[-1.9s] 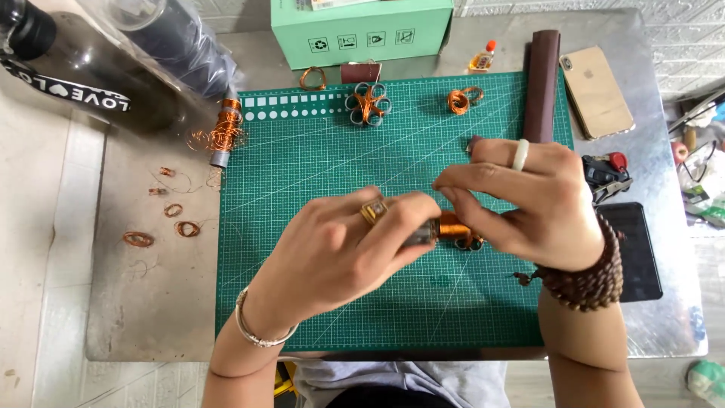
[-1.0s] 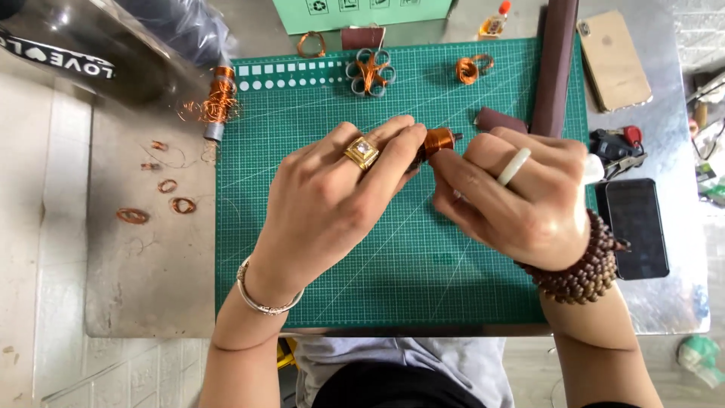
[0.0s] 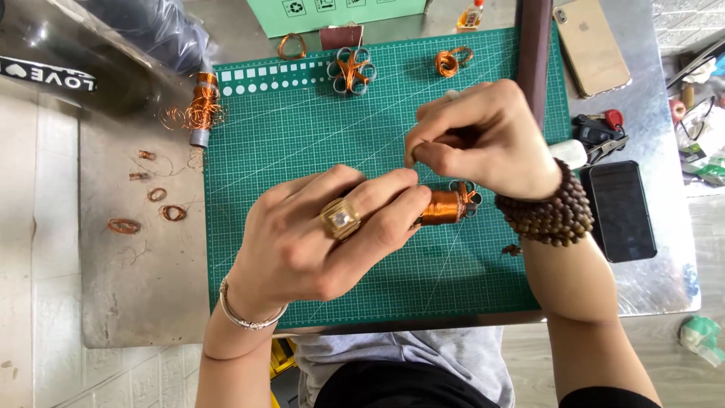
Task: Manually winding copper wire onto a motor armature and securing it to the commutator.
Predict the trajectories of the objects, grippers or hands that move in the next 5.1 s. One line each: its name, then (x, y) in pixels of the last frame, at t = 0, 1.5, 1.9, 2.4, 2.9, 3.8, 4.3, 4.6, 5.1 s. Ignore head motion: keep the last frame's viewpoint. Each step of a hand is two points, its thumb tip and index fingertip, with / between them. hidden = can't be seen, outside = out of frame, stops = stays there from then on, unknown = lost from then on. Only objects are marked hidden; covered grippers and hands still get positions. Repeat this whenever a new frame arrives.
motor armature with copper windings: (421, 210) (316, 215) (275, 223) (321, 266) (351, 274) (311, 222) (275, 237) (171, 225) (292, 256)
left hand: (413, 201)/(418, 194) (344, 219)/(298, 177) (298, 235)/(282, 185) (388, 220)/(374, 179) (418, 239)/(411, 194) (364, 188)/(362, 158) (301, 218)/(295, 193) (171, 207)/(164, 189) (318, 234)/(313, 214)
right hand: (411, 147)/(410, 162) (404, 117)/(410, 121) (397, 118)/(405, 120) (419, 189)/(378, 147) (408, 152)/(402, 151) (507, 86)/(496, 91) (555, 234)/(546, 236) (519, 304)/(503, 295) (521, 319)/(497, 288)

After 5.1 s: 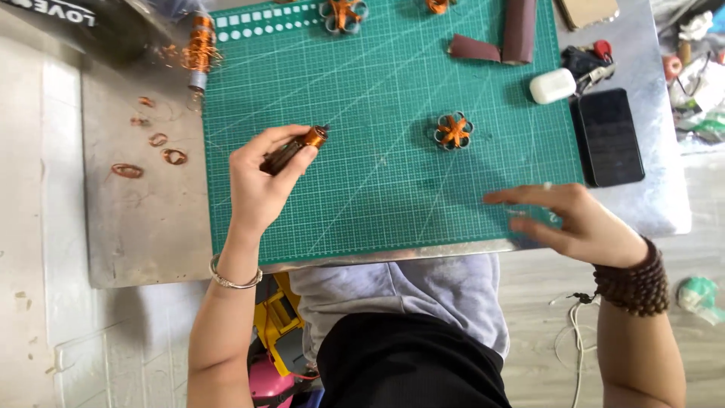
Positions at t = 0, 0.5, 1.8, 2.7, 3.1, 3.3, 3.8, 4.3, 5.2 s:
motor armature with copper windings: (289, 151) (243, 151) (311, 135) (286, 116) stops
flower-shaped metal ring cluster wound with copper wire: (453, 130) (453, 130) (518, 130) (478, 145) (475, 151) (463, 144) (482, 106) (493, 129) (482, 108)
left hand: (314, 150)/(309, 131) (261, 147)/(255, 132) (326, 137)/(322, 122) (380, 119)/(382, 105) (443, 139)/(447, 148) (449, 149)/(457, 160) (432, 174)/(446, 180) (430, 182)/(442, 190) (421, 183)/(428, 192)
right hand: (510, 227)/(488, 202) (512, 158)/(500, 151) (513, 149)/(519, 103) (480, 160)/(477, 120) (482, 161)/(483, 136) (470, 147)/(463, 132) (492, 116)/(493, 105) (511, 133)/(502, 122) (501, 114)/(496, 104)

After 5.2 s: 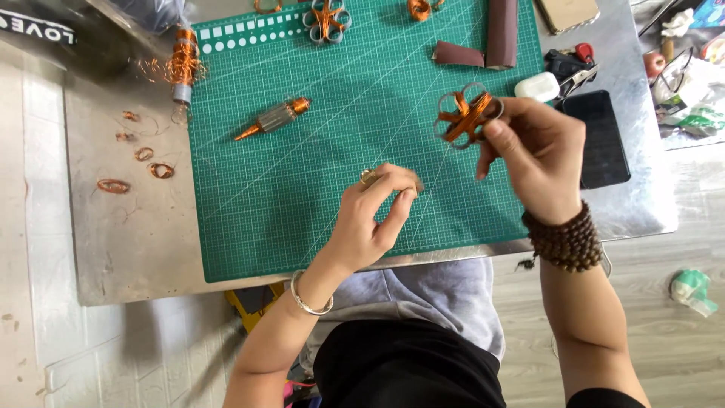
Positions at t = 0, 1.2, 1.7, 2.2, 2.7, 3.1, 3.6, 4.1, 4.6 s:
flower-shaped metal ring cluster wound with copper wire: (468, 116) (431, 182) (403, 145) (395, 185) (402, 140) (410, 153) (442, 95) (389, 165) (400, 121)
left hand: (411, 191)/(418, 200) (392, 183)/(395, 174) (390, 185)/(396, 189) (381, 169)/(384, 168) (377, 168)/(387, 169) (365, 153)/(372, 156) (376, 172)/(379, 175) (374, 156)/(378, 163) (367, 149)/(375, 155)
right hand: (488, 121)/(482, 111) (454, 178)/(446, 177) (418, 150)/(412, 146) (407, 184)/(402, 171) (419, 143)/(411, 140) (429, 150)/(421, 151) (464, 99)/(454, 96) (398, 161)/(396, 160) (418, 119)/(408, 119)

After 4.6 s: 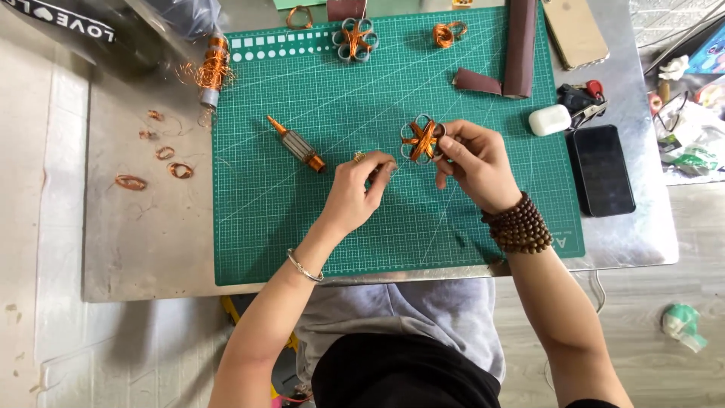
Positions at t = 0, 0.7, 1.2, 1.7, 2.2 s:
flower-shaped metal ring cluster wound with copper wire: (423, 139) (443, 157) (449, 142) (434, 150) (479, 122)
left hand: (390, 163)/(397, 170) (381, 143)/(376, 148) (420, 169)/(420, 111) (422, 194)/(435, 194) (404, 170)/(397, 166)
right hand: (441, 139)/(430, 138) (466, 159)/(457, 155) (471, 147)/(464, 143) (456, 157)/(453, 148) (502, 128)/(490, 123)

